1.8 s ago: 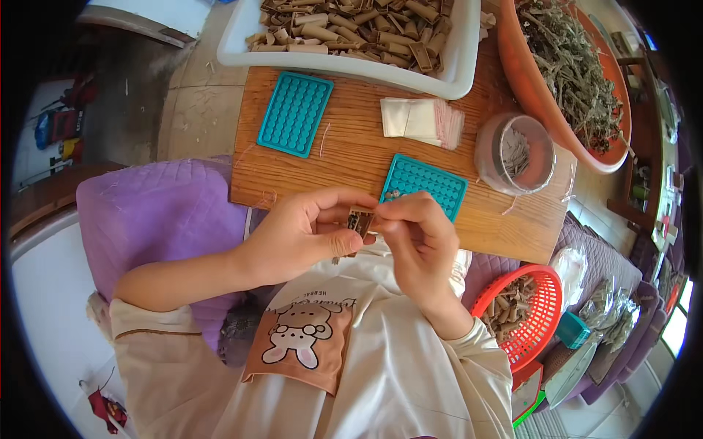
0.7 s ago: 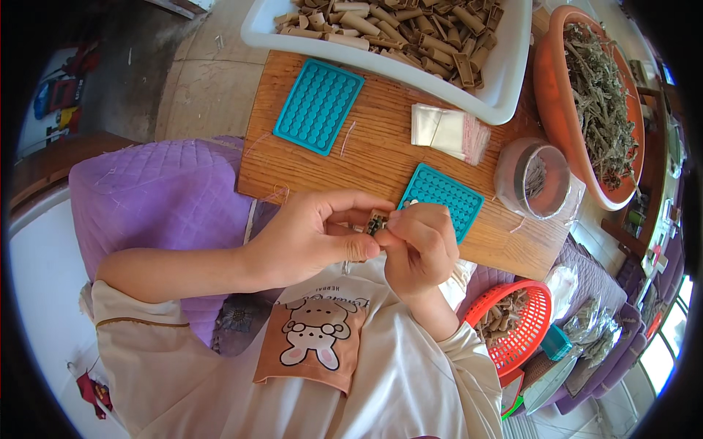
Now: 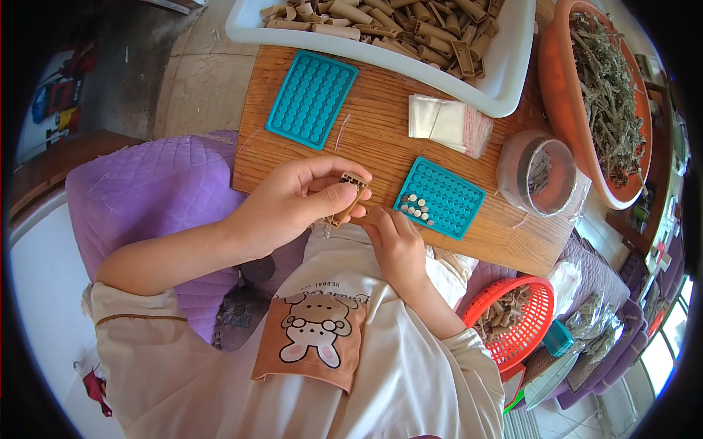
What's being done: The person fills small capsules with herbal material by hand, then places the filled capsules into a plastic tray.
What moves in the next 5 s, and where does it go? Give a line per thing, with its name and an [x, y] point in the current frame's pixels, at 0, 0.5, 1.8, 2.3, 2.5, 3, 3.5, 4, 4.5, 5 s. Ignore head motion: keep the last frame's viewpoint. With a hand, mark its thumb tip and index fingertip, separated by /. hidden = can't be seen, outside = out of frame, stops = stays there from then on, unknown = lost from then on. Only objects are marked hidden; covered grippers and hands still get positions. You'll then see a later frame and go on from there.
brown plastic half shell: [347, 198] [343, 201] [348, 228] [340, 214] [336, 226] [333, 228] [332, 227] [336, 212] [344, 201] hidden
small LED circuit board with battery holder: [351, 183] [346, 191] [355, 215] [345, 203] [344, 214] [341, 216] [340, 214] [345, 199] [351, 186] hidden
left hand: [350, 192]/[367, 180] [342, 203]/[360, 188] [355, 230]/[371, 214] [343, 209]/[360, 206] [341, 219]/[357, 218] [339, 218]/[356, 218] [340, 218]/[355, 217] [346, 201]/[360, 198] [352, 188]/[366, 176] [310, 224]/[318, 220]
right hand: [369, 228]/[376, 211] [357, 224]/[362, 216] [362, 223]/[372, 221] [502, 132]/[517, 116] [513, 111]/[530, 102] [515, 107]/[537, 104] [527, 112]/[536, 105] [523, 112]/[526, 113] [503, 138]/[507, 135] [504, 190]/[508, 186]

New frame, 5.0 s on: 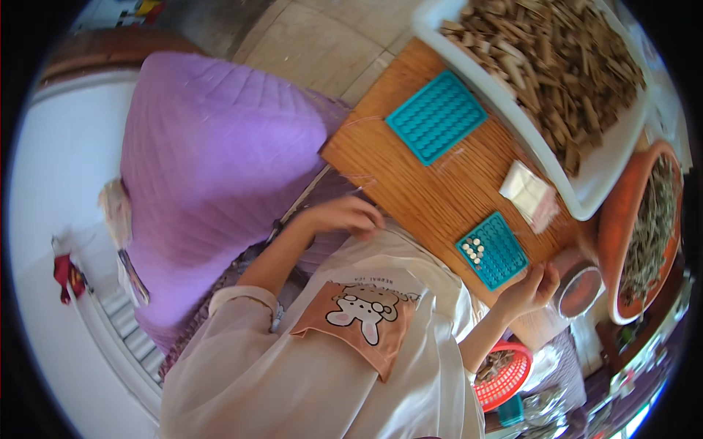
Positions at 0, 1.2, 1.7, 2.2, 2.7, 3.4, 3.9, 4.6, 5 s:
brown plastic half shell: hidden [283, 244] [421, 189] [431, 230] [420, 220] [414, 213] [429, 154] [412, 123] [409, 125]
small LED circuit board with battery holder: hidden [285, 232] [430, 170] [438, 226] [424, 217] [421, 207] [436, 138] hidden hidden
left hand: [370, 220]/[376, 220] [279, 236]/[293, 221] [424, 183]/[443, 160] [436, 247]/[457, 221] [418, 235]/[441, 213] [415, 220]/[433, 216] [440, 152]/[457, 135] [416, 112]/[424, 103] [415, 116]/[423, 112]
right hand: [542, 265]/[546, 264] [310, 202]/[312, 202] [505, 228]/[525, 208] [438, 233]/[461, 244] [428, 230]/[444, 239] [563, 128]/[568, 112] [589, 153]/[596, 137] [613, 183]/[621, 171] [575, 280]/[577, 273]

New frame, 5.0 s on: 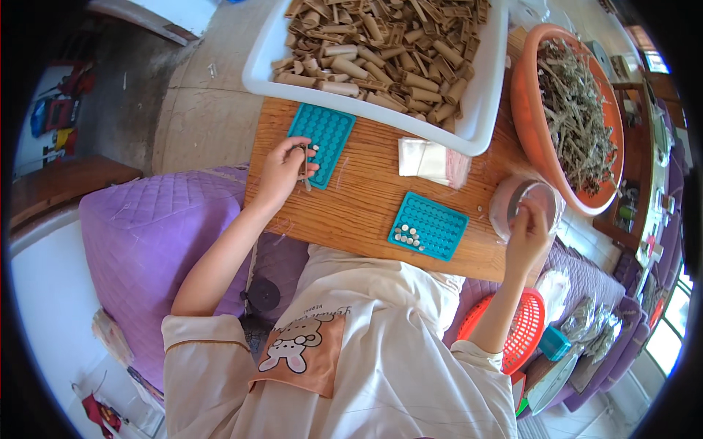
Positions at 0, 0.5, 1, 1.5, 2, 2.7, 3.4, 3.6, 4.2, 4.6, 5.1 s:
brown plastic half shell: [302, 160] [319, 200] [318, 193] [400, 232] [431, 243] hidden hidden hidden hidden hidden hidden
small LED circuit board with battery holder: hidden [321, 189] [317, 183] [395, 224] [434, 246] [492, 265] [441, 287] [436, 279] [463, 241] [482, 227] [467, 226]
brown plastic half shell: hidden hidden hidden hidden hidden hidden hidden hidden [456, 158] [463, 218] [460, 222]
left hand: [302, 150]/[309, 142] [317, 191]/[330, 178] [316, 194]/[327, 162] [400, 246]/[392, 202] [434, 262]/[430, 230] [431, 77]/[437, 64] [383, 25]/[381, 17] [365, 27]/[367, 23] [466, 149]/[462, 140] [470, 236]/[464, 187] [466, 247]/[461, 194]
right hand: [524, 209]/[523, 202] [475, 210]/[480, 208] [472, 192]/[472, 191] [459, 211]/[463, 206] [432, 250]/[435, 245] [488, 268]/[490, 267] [455, 289]/[452, 288] [446, 276]/[442, 275] [468, 242]/[473, 237] [476, 237]/[490, 232] [465, 234]/[478, 231]

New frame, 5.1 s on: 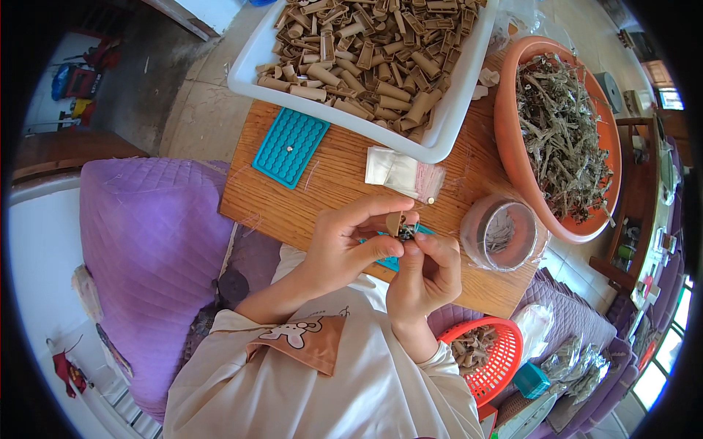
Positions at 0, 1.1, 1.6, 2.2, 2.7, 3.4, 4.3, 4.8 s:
small LED circuit board with battery holder: [406, 230] [358, 194] [366, 207] [340, 213] [291, 225] [325, 228] [360, 234] [332, 210]
brown plastic half shell: [398, 225] [362, 204] [369, 216] [340, 224] [291, 236] [325, 239] [358, 244] [331, 215]
silver button battery: [290, 148] [290, 148] [290, 148] [290, 148] [307, 171] [348, 225] hidden hidden
left hand: [401, 252]/[403, 197] [347, 192]/[368, 178] [358, 207]/[372, 184] [339, 216]/[353, 201] [285, 224]/[303, 218] [326, 236]/[340, 215] [362, 237]/[377, 233] [328, 208]/[341, 213]
right hand: [406, 240]/[419, 237] [428, 209]/[432, 197] [426, 210]/[433, 203] [360, 212]/[359, 201] [291, 149]/[294, 141] [354, 227]/[354, 219] [392, 252]/[388, 240] [417, 101]/[408, 81]

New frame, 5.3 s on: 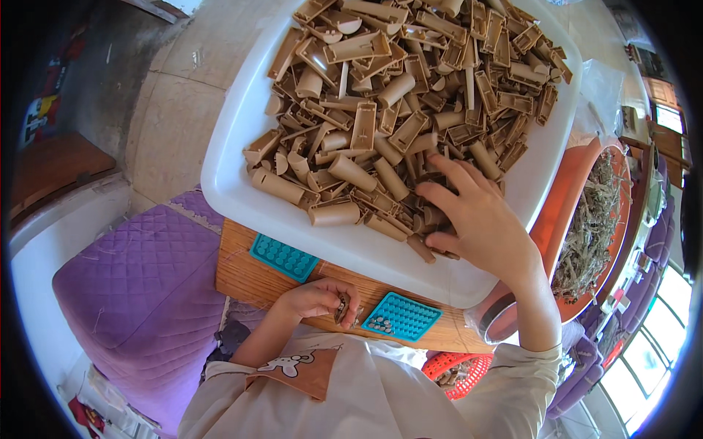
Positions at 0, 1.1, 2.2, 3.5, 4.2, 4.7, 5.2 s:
right hand: [435, 241]/[428, 190] [505, 108]/[517, 55] [468, 188]/[455, 160] [448, 143]/[443, 135] [448, 144]/[445, 130] [453, 139]/[444, 128] [506, 245]/[521, 239]

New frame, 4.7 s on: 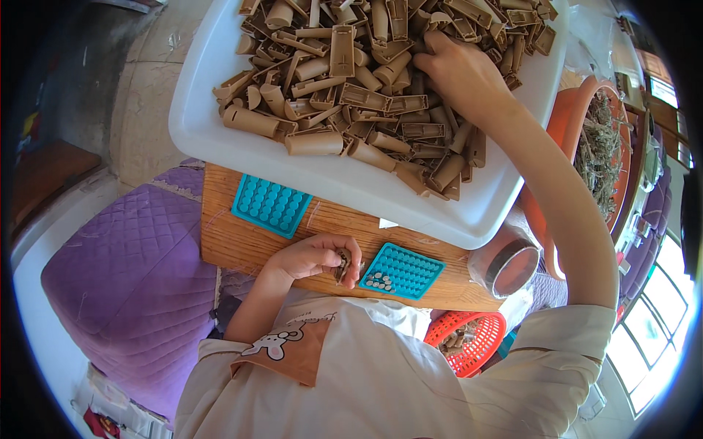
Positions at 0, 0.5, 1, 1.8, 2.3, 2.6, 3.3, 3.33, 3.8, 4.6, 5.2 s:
small LED circuit board with battery holder: [343, 259] [342, 255] [337, 239] [329, 235] [393, 280] [415, 299] [401, 288] [400, 286] [385, 268] [403, 272] [431, 276]
brown plastic half shell: [342, 266] [340, 262] [336, 248] [329, 244] [389, 290] [411, 306] [400, 292] [399, 290] [384, 271] [399, 281] [426, 286]
brown plastic half shell: hidden [496, 156] [447, 285] [464, 219] [457, 208] stops
left hand: [337, 265]/[354, 265] [337, 255]/[351, 255] [329, 237]/[346, 234] [319, 232]/[338, 226] [394, 287]/[406, 269] [416, 312]/[424, 282] [400, 295]/[409, 280] [398, 293]/[407, 278] [391, 276]/[397, 264] [403, 266]/[417, 262] [431, 276]/[442, 263]
right hand: [440, 75]/[430, 65] [513, 169]/[530, 156] [440, 284]/[454, 283] [460, 234]/[469, 221] [449, 234]/[458, 226] [440, 298]/[439, 287] [402, 278]/[409, 268] [402, 277]/[409, 267] [405, 264]/[405, 258] [423, 297]/[432, 297] [429, 297]/[438, 299]

